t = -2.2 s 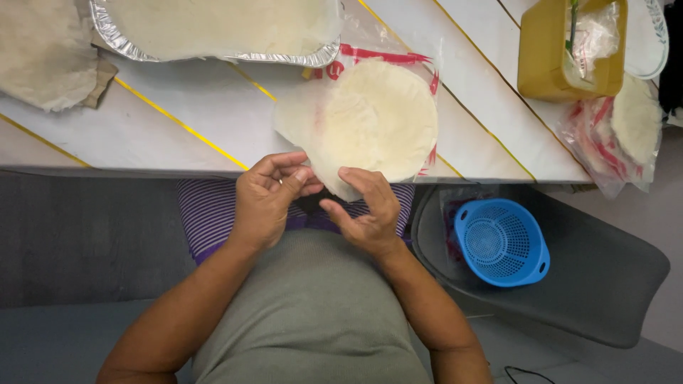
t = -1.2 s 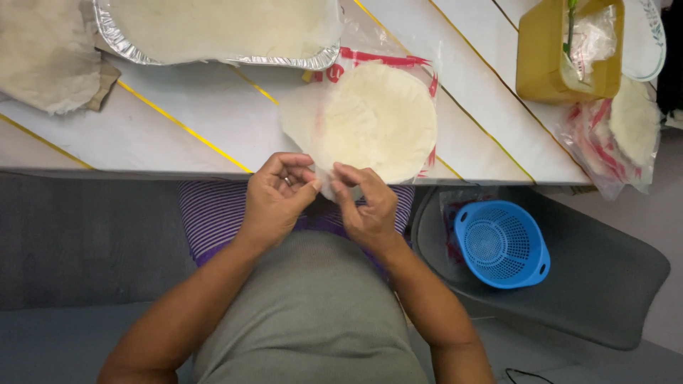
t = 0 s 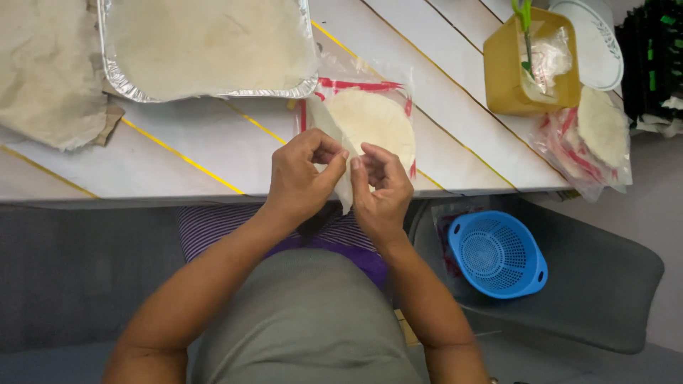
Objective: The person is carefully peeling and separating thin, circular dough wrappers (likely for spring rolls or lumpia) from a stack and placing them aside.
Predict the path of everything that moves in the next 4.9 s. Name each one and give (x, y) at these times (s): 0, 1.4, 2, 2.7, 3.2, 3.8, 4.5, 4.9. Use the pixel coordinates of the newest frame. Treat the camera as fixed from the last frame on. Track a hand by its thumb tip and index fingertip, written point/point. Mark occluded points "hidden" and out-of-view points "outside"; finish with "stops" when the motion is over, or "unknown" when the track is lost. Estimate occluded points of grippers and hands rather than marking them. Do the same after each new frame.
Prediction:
thin round dough wrapper: (337, 151) (352, 143) (349, 153) (342, 160) (345, 163) (346, 160) (347, 163) (352, 168)
left hand: (346, 153)/(339, 153) (359, 144)/(348, 147) (344, 149)/(337, 156) (344, 148)/(340, 147) (339, 152)/(336, 151) (348, 148)/(352, 135) (340, 144)/(340, 140) (359, 140)/(356, 136)
right hand: (356, 159)/(364, 144) (360, 147)/(356, 145) (365, 148)/(360, 151) (349, 160)/(353, 155) (356, 157)/(355, 155) (360, 157)/(362, 144) (362, 151)/(356, 150) (361, 155)/(358, 154)

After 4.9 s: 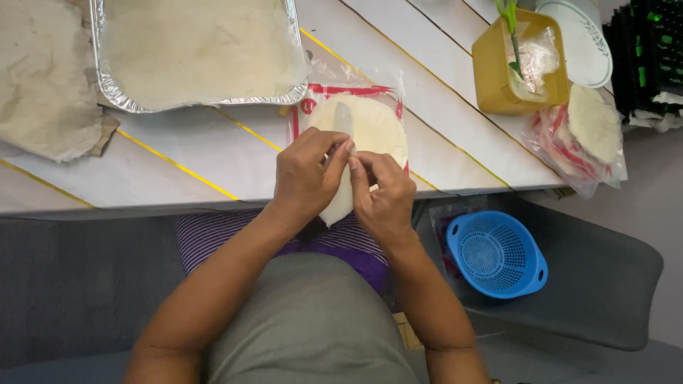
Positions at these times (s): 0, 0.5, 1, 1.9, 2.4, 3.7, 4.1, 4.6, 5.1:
thin round dough wrapper: (343, 171) (352, 173) (356, 169) (353, 173) (352, 173) (353, 155) (354, 156) (353, 151) (347, 147)
left hand: (349, 143)/(346, 139) (353, 147)/(350, 146) (360, 162)/(354, 147) (357, 163)/(350, 150) (357, 155)/(354, 155) (343, 161)/(334, 167) (342, 158)/(334, 166) (338, 156)/(330, 164) (342, 167)/(325, 182)
right hand: (351, 157)/(348, 156) (365, 154)/(365, 152) (370, 152)/(362, 152) (370, 159)/(365, 157) (362, 166)/(359, 171) (362, 165)/(359, 176) (369, 164)/(367, 177) (362, 167)/(359, 171) (355, 170)/(353, 177)

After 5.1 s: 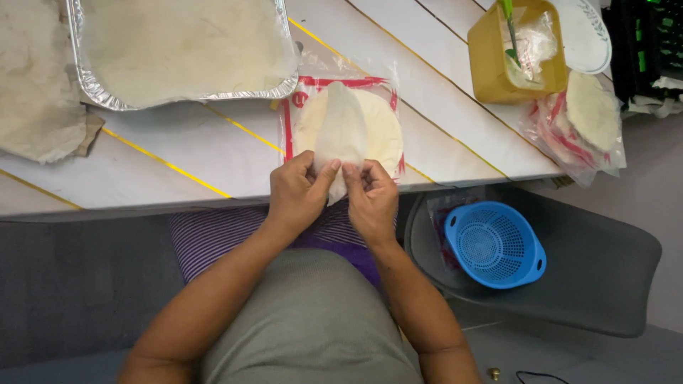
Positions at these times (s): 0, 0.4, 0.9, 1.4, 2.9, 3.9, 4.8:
thin round dough wrapper: (339, 142) (340, 143) (342, 146) (341, 150) (333, 180) (331, 186) (334, 190)
left hand: (335, 163)/(318, 179) (330, 160)/(313, 177) (324, 158)/(310, 176) (318, 160)/(305, 171) (332, 147)/(328, 156) (333, 152)/(330, 152) (335, 162)/(329, 159)
right hand: (348, 166)/(347, 173) (354, 163)/(352, 173) (364, 162)/(363, 170) (363, 164)/(363, 171) (345, 148)/(343, 151) (339, 155)/(336, 160) (347, 160)/(344, 160)

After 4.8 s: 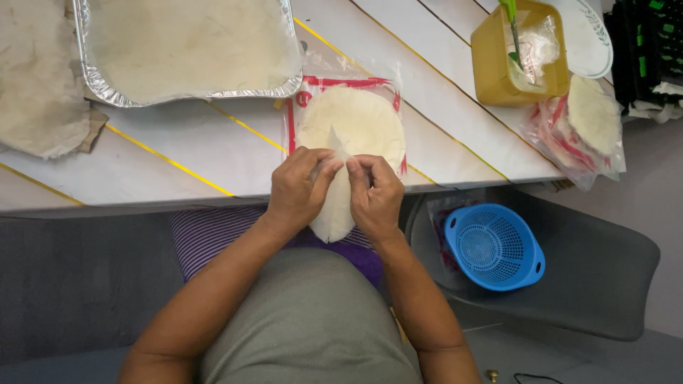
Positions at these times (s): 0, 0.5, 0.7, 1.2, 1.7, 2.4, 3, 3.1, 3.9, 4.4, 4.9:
right hand: (351, 159)/(348, 160) (344, 162)/(344, 164) (346, 160)/(346, 165) (355, 160)/(352, 166) (349, 165)/(349, 171) (347, 166)/(347, 171) (346, 167)/(345, 173) (345, 168)/(345, 175) (344, 166)/(346, 165) (344, 161)/(343, 160) (342, 158)/(341, 154)

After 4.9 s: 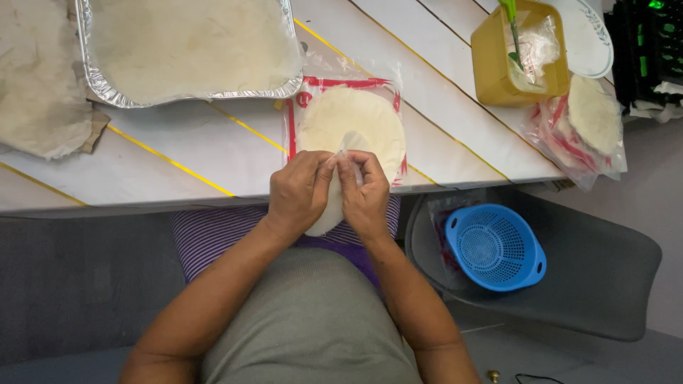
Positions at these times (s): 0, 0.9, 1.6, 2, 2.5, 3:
thin round dough wrapper: (334, 187) (331, 190) (336, 196) stops
left hand: (334, 159)/(333, 160) (320, 149)/(321, 155) (337, 158)/(334, 153) (337, 157)/(336, 159) (338, 163)/(338, 168) (339, 168)/(335, 163)
right hand: (342, 158)/(342, 154) (344, 159)/(350, 165) (341, 166)/(343, 170) (347, 168)/(350, 174) (342, 168)/(349, 163) (346, 163)/(346, 161)

